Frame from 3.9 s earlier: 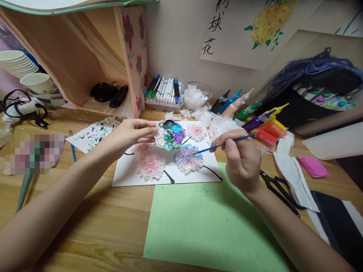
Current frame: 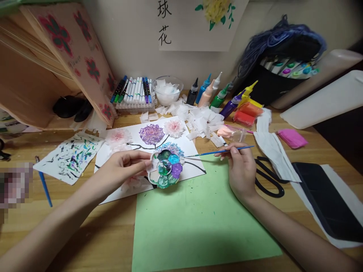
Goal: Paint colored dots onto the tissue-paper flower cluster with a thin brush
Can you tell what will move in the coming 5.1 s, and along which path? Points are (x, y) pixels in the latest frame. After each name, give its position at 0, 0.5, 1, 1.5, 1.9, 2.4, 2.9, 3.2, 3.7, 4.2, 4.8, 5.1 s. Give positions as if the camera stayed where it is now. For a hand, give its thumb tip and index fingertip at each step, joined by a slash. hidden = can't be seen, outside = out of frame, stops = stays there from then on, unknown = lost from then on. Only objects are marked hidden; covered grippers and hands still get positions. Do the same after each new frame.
flower-shaped paint palette: (164, 168) (167, 172) (165, 168) (161, 163) (161, 162) (161, 161) (160, 160) (160, 160) (161, 160) (163, 165) (158, 160) (158, 159)
thin blue paintbrush: (219, 152) (229, 168) (224, 160) (219, 150) (217, 150) (217, 150) (217, 150) (219, 150) (219, 150) (226, 164) (225, 154) (218, 151)
left hand: (157, 162)/(155, 161) (161, 165)/(161, 164) (159, 163)/(157, 161) (154, 158)/(150, 156) (151, 157)/(148, 155) (151, 155)/(147, 153) (151, 155)/(147, 154) (149, 156)/(146, 154) (151, 157)/(148, 154) (156, 159)/(154, 158) (150, 155)/(148, 153) (148, 154)/(145, 152)
right hand: (234, 146)/(229, 149) (239, 170)/(231, 170) (241, 159)/(235, 160) (238, 143)/(233, 145) (232, 145)/(226, 146) (231, 143)/(226, 146) (232, 142)/(227, 146) (235, 143)/(229, 146) (234, 143)/(229, 146) (242, 166)/(235, 165) (243, 150)/(238, 153) (234, 146)/(230, 148)

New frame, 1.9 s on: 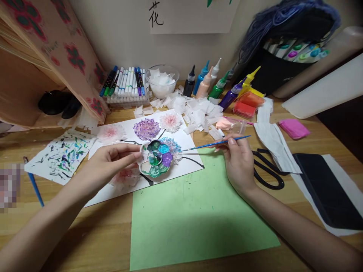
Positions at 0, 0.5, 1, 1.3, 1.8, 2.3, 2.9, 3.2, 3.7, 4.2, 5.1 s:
thin blue paintbrush: (215, 144) (214, 144) (215, 144) (217, 144) (217, 144) (224, 159) (223, 148) (216, 145) stops
left hand: (144, 154)/(142, 152) (144, 152)/(141, 150) (144, 152)/(141, 151) (142, 153)/(140, 151) (144, 154)/(141, 151) (149, 156)/(148, 155) (143, 152)/(142, 150) (141, 151)/(139, 149) stops
right hand: (231, 138)/(224, 140) (230, 136)/(224, 140) (231, 135)/(225, 139) (234, 136)/(228, 139) (233, 136)/(228, 139) (242, 160)/(234, 160) (242, 144)/(237, 146) (233, 139)/(229, 142) stops

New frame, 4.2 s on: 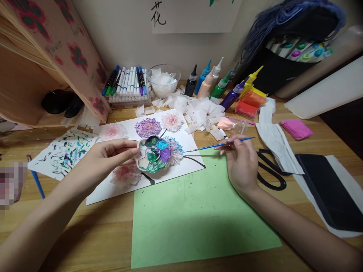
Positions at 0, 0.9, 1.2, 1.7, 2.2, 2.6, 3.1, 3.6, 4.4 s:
flower-shaped paint palette: (154, 154) (154, 155) (154, 154) (155, 157) (157, 159) (158, 147) (215, 146) stops
thin blue paintbrush: (218, 146) (218, 145) (220, 146) (227, 158) (218, 157) (249, 132) (329, 135) (278, 162) (224, 157)
left hand: (141, 148)/(139, 148) (141, 148)/(139, 148) (142, 150)/(141, 148) (145, 152)/(143, 150) (148, 152)/(146, 152) (149, 141)/(147, 139) (220, 137)/(215, 138) (211, 156)/(208, 154) (196, 195)/(200, 176)
right hand: (234, 138)/(230, 141) (234, 138)/(230, 141) (235, 139)/(230, 142) (241, 158)/(234, 157) (233, 159)/(225, 157) (268, 132)/(266, 134) outside/(350, 145) (289, 161)/(279, 161) (233, 155)/(226, 157)

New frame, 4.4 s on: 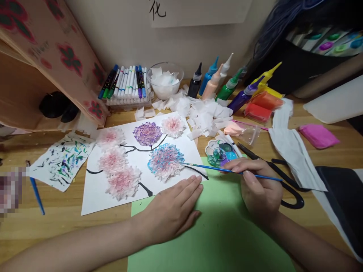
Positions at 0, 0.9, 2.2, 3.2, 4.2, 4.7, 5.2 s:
thin blue paintbrush: (231, 172) (229, 171) (305, 178) (232, 181) (236, 185) (300, 171) (301, 177)
left hand: (198, 212)/(202, 189) (196, 207)/(204, 189) (195, 204)/(206, 188) stops
right hand: (242, 170)/(233, 172) (240, 171)/(233, 171) (329, 175)/(298, 179) (245, 184)/(232, 183) (252, 188)/(236, 187) (329, 168)/(292, 172) (325, 177)/(293, 177)

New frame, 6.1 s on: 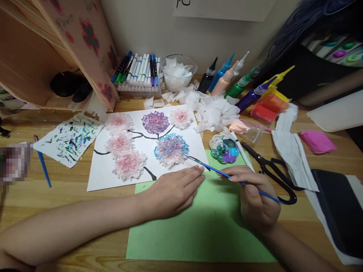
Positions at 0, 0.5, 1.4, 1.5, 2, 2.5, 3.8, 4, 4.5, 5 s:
thin blue paintbrush: (233, 179) (296, 167) (235, 179) (237, 179) (304, 176) (302, 167) (229, 159) (237, 160) (223, 157) (293, 136)
right hand: (246, 185)/(233, 181) (323, 165)/(285, 166) (246, 187)/(232, 181) (248, 187)/(233, 180) (325, 176)/(285, 172) (329, 165)/(283, 165) (239, 154)/(216, 161) (243, 153)/(218, 160) (227, 154)/(209, 159) outside/(305, 131)

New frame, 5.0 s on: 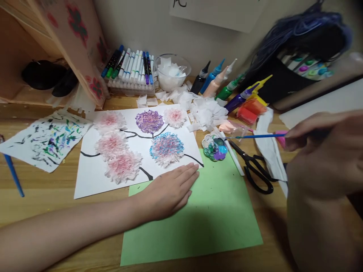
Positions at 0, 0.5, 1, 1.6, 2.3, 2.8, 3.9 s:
thin blue paintbrush: (278, 135) (259, 129) (262, 130) (235, 156) (222, 155) (221, 160) (219, 158)
right hand: outside/(287, 131) (263, 113)/(250, 136) (267, 111)/(251, 134) (239, 150)/(218, 157) (222, 153)/(208, 157) (222, 157)/(208, 161) (220, 156)/(206, 160)

